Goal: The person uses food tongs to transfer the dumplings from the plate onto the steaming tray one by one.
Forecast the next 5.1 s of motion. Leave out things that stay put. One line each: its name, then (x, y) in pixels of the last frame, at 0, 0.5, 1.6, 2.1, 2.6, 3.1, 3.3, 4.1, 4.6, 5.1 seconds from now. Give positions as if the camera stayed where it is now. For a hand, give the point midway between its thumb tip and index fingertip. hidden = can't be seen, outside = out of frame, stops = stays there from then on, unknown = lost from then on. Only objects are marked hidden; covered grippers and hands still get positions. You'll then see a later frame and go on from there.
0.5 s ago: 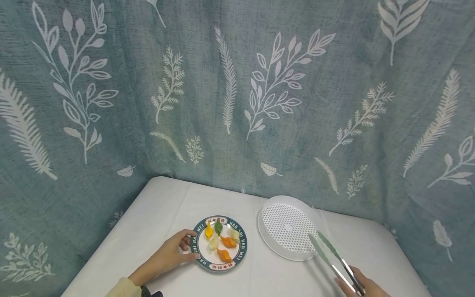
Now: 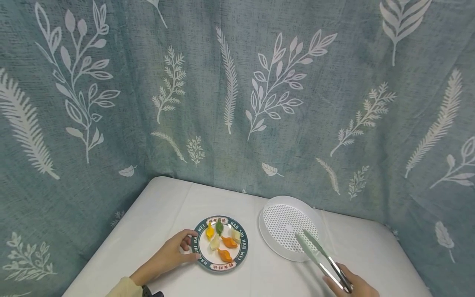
green-tipped metal tongs: (324, 262) (313, 260) (282, 256) (266, 255) (262, 253) (258, 249) (257, 249) (263, 247) (276, 242) (291, 238)
white dumpling: (235, 235) (235, 235) (235, 235) (235, 235) (235, 235) (236, 233) (236, 232) (240, 227) (253, 220) (270, 215)
right hand: (330, 266) (319, 264) (291, 260) (277, 261) (272, 256) (267, 252) (266, 252) (271, 248) (283, 244) (299, 240)

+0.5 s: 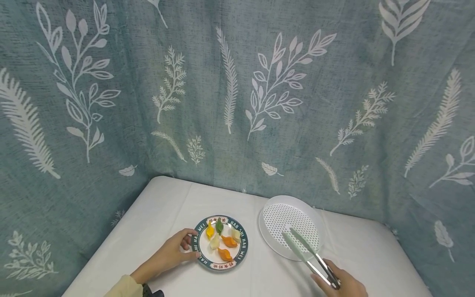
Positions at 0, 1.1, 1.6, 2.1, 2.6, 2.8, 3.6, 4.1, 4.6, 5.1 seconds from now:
green-tipped metal tongs: (312, 259) (282, 255) (266, 254) (262, 252) (258, 249) (257, 248) (263, 246) (276, 242) (291, 237) (308, 235)
white dumpling: (235, 234) (235, 234) (235, 234) (235, 234) (236, 232) (236, 232) (240, 226) (253, 219) (269, 214) (289, 213)
right hand: (319, 263) (291, 259) (277, 260) (272, 255) (267, 251) (266, 251) (271, 247) (283, 243) (299, 239) (315, 239)

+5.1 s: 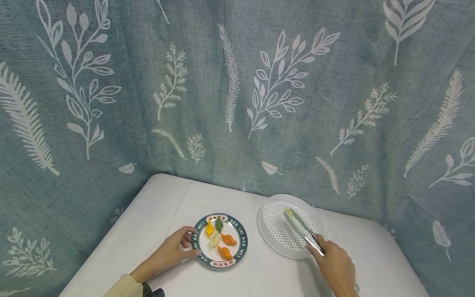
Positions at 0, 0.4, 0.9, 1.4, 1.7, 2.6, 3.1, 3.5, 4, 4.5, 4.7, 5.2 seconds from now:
green-tipped metal tongs: (307, 234) (316, 234) (320, 234) (319, 234) (319, 235) (306, 232) (282, 241) (264, 249) (256, 255) (254, 253) (254, 253) (259, 250)
white dumpling: (289, 212) (298, 214) (302, 214) (301, 216) (302, 217) (303, 224) stops
right hand: (314, 238) (323, 238) (326, 239) (326, 238) (326, 238) (314, 234) (290, 244) (274, 252) (264, 257) (262, 254) (262, 254) (266, 251)

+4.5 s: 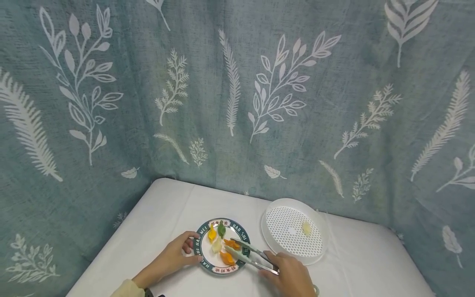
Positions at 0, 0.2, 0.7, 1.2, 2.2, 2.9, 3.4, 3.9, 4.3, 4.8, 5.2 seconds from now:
green-tipped metal tongs: (257, 258) (256, 259) (262, 255) (273, 250) (303, 233) (310, 230) (309, 229) (310, 228) (304, 233) (292, 239) (276, 251)
orange dumpling: (233, 245) (233, 246) (237, 239) (249, 231) (285, 215) (294, 214) stops
right hand: (265, 260) (264, 260) (269, 256) (280, 250) (310, 235) (315, 232) (316, 232) (317, 230) (312, 234) (301, 242) (286, 253)

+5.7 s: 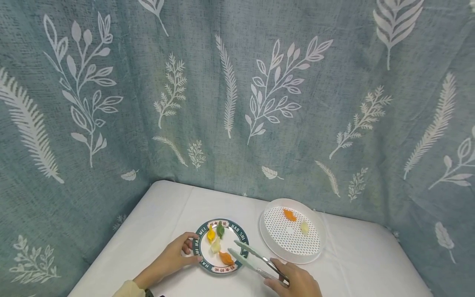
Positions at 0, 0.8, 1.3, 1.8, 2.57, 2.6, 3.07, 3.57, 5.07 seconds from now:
green-tipped metal tongs: (262, 265) (252, 272) (252, 270) (251, 271) (255, 266) (256, 265) (264, 257) (278, 249) (310, 239)
orange dumpling: (226, 258) (226, 258) (229, 257) (230, 257) (235, 250) (236, 250) (243, 241) (258, 231) (295, 223)
right hand: (272, 266) (264, 272) (262, 270) (261, 271) (265, 268) (265, 267) (273, 260) (287, 251) (316, 242)

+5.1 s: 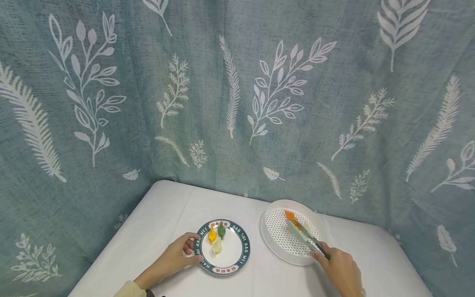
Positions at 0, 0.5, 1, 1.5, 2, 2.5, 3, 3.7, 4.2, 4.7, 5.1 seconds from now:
green-tipped metal tongs: (311, 241) (312, 240) (313, 238) (302, 239) (286, 238) (267, 244) (247, 247) (243, 245) (241, 244) (251, 242) (263, 237)
green dumpling: (221, 230) (221, 230) (221, 230) (221, 230) (221, 230) (221, 230) (221, 230) (221, 227) (220, 224) (229, 220) (240, 214)
right hand: (318, 244) (318, 243) (319, 241) (310, 241) (294, 241) (275, 245) (257, 248) (253, 247) (251, 245) (261, 242) (273, 239)

